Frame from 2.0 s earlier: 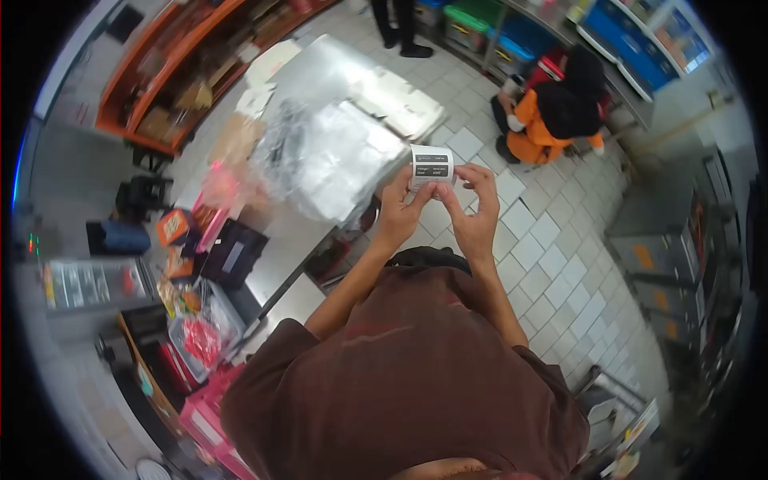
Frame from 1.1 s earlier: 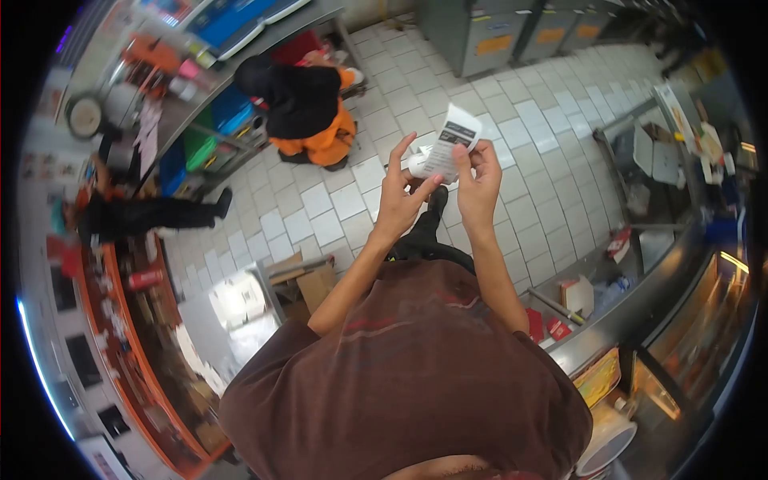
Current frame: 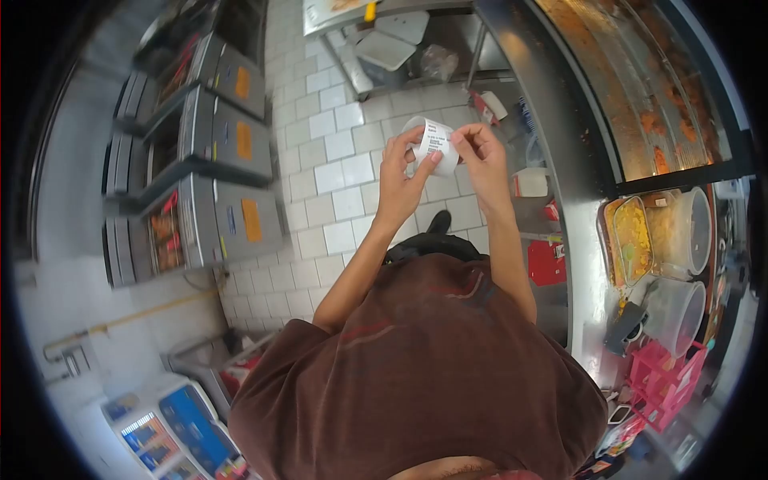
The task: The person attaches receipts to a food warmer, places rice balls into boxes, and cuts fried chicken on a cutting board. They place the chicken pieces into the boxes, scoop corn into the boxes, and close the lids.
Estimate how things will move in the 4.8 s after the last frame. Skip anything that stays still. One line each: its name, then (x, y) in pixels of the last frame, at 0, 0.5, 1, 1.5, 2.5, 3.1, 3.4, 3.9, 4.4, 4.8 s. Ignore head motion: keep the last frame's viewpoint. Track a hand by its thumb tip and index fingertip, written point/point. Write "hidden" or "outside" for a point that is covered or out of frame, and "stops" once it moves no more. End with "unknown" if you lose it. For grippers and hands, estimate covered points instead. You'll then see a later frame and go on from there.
long receipt with QR code: (418, 134) (491, 52) outside outside hidden hidden hidden hidden hidden hidden
white order receipt: (437, 146) (514, 51) outside outside outside outside outside outside outside outside
left hand: (437, 155)/(424, 129) (506, 52)/(502, 50) outside outside unknown
right hand: (455, 137)/(458, 131) (517, 30)/(534, 20) outside outside unknown

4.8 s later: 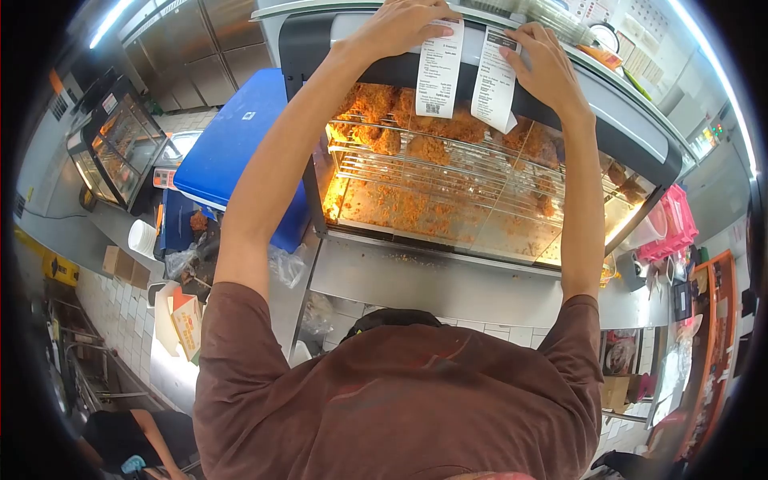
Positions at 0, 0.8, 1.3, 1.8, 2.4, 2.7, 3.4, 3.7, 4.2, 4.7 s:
white order receipt: (496, 82) (498, 79) (500, 77) (499, 66) (486, 74) stops
takeaway box with white interior: (220, 312) (220, 312) (220, 312) (220, 312) (220, 312) (220, 312) (220, 312) (220, 312) (214, 319) (329, 278)

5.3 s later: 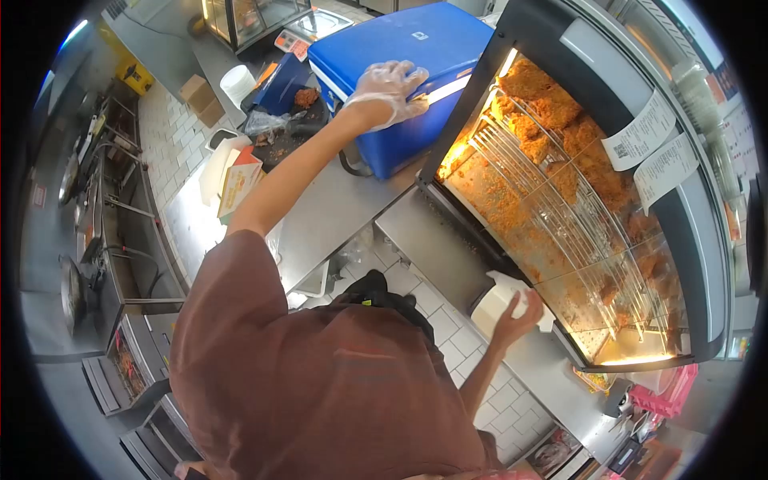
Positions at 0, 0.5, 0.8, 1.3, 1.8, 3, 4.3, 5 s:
blue cooler lid: (402, 50) (400, 48) (406, 33) (416, 30) (415, 27) (401, 31) stops
wrapped white rice ball: hidden hidden hidden hidden hidden (432, 111) (497, 319) (498, 316)
left hand: (424, 101)/(417, 73) (380, 114)/(373, 70) (365, 80)/(360, 49) (393, 81)/(390, 79) (451, 96)/(449, 96) (417, 120)/(422, 119) (402, 123)/(415, 121) (385, 188)/(385, 170)
right hand: (518, 293)/(528, 290) (389, 87)/(397, 68) (365, 53)/(374, 42) (382, 30)/(384, 27) (383, 27)/(387, 26) (426, 96)/(446, 91) (487, 314)/(500, 314) (420, 237)/(439, 231)

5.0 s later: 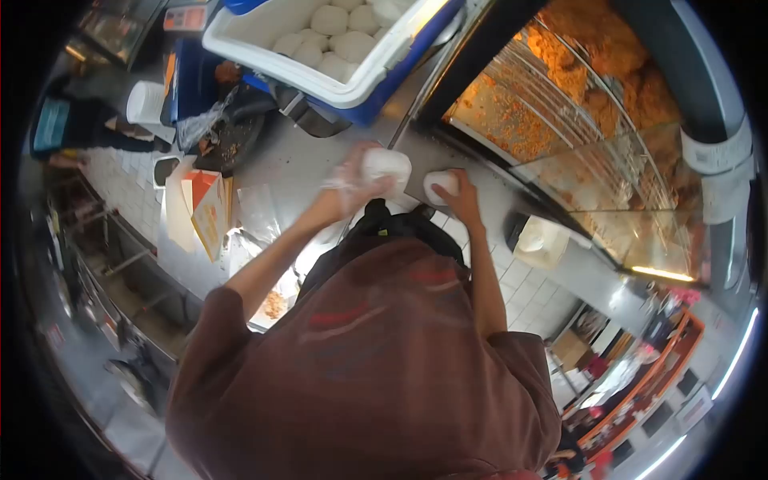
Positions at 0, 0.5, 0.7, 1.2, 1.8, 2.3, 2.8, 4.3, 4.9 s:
wrapped white rice ball: (385, 170) (404, 165) stops
wrapped white rice ball: hidden hidden hidden (366, 56) (472, 199) stops
left hand: (393, 182)/(379, 148) (411, 174)/(409, 151) (411, 178)/(411, 158) (414, 178)/(412, 149) (458, 244)/(467, 235) (520, 314)/(511, 310) (547, 311)/(541, 306) (576, 295)/(584, 287) (569, 291)/(576, 285)
right hand: (438, 189)/(456, 173) (327, 47)/(317, 40) (349, 66)/(337, 64) (393, 73)/(376, 36) (487, 208)/(497, 201) (535, 360)/(538, 355) (530, 359)/(529, 356) (603, 289)/(590, 290) (588, 279)/(589, 275)

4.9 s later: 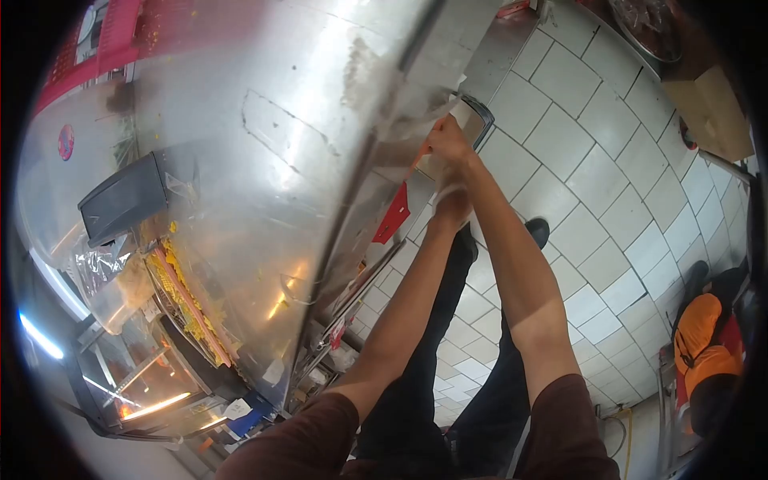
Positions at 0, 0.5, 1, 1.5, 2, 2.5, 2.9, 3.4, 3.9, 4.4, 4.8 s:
small takeaway box with white interior: hidden hidden hidden hidden hidden (284, 380) (265, 401) (246, 392) stops
small takeaway box with white interior: hidden hidden hidden hidden hidden hidden hidden (240, 435) (284, 459) (290, 435) (290, 435)
orange and navy Mang Katsu box: (430, 142) (437, 121) (403, 158) (532, 264) outside outside outside outside (263, 467) (256, 460) (258, 456)
left hand: (481, 182)/(465, 152) (430, 135)/(404, 113) (389, 135)/(388, 136) (429, 202)/(419, 181) outside (251, 466)/(250, 452) (216, 464)/(197, 449) (250, 477)/(250, 465) (268, 468)/(267, 464) (268, 432)/(261, 429) (273, 417)/(264, 409)
right hand: (423, 132)/(421, 113) (433, 131)/(429, 127) (412, 161)/(402, 141) (543, 300)/(532, 281) outside outside outside outside/(253, 479) (253, 466)/(253, 456) (254, 462)/(253, 453) (254, 457)/(253, 448)

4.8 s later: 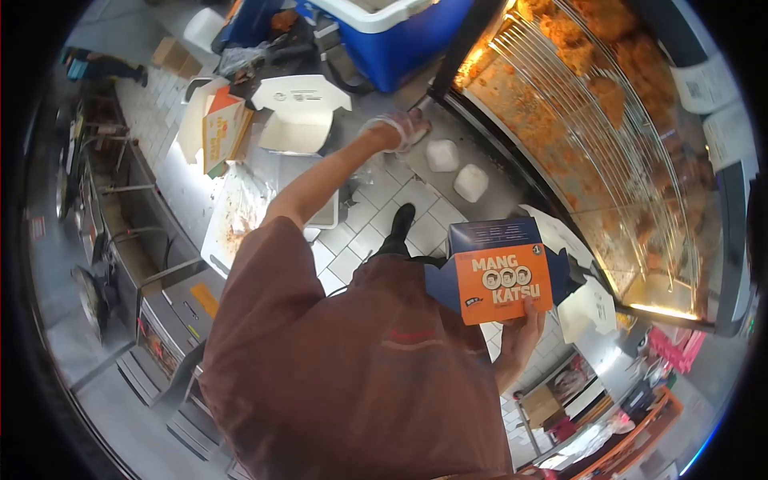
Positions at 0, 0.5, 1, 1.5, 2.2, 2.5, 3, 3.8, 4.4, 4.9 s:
small takeaway box with white interior: (296, 122) (296, 122) (296, 122) (296, 122) (296, 122) (296, 122) (296, 122) (296, 122) (391, 142) (503, 205)
orange and navy Mang Katsu box: (502, 276) (512, 263) (538, 337) (539, 383) (560, 349) (530, 285) (465, 160) (461, 156) (517, 213) (548, 252)
wrapped white rice ball: (443, 155) (443, 155) (444, 154) (549, 298) (579, 306) stops
wrapped white rice ball: (412, 126) (282, 133) (293, 139) (293, 139) (293, 139) (293, 139) (293, 139) (293, 139) (377, 141) (501, 197)
wrapped white rice ball: (472, 182) (472, 182) (472, 182) (472, 182) (474, 188) (459, 173) (457, 185) (442, 145) (498, 205) (537, 242)
left hand: (406, 144)/(425, 127) (292, 146)/(294, 126) (438, 173)/(452, 152) (531, 302)/(560, 299) (493, 213)/(494, 192) (473, 191)/(468, 161) (456, 205)/(469, 170) (408, 146)/(393, 115) (424, 165)/(419, 157) (524, 230)/(521, 222)
right hand: (532, 299)/(535, 286) (546, 292)/(550, 281) (543, 371)/(550, 365) (534, 401)/(537, 396) (573, 359)/(574, 346) (562, 301)/(553, 283) (488, 208)/(495, 196) (462, 209)/(469, 197) (511, 253)/(519, 253) (542, 280)/(562, 268)

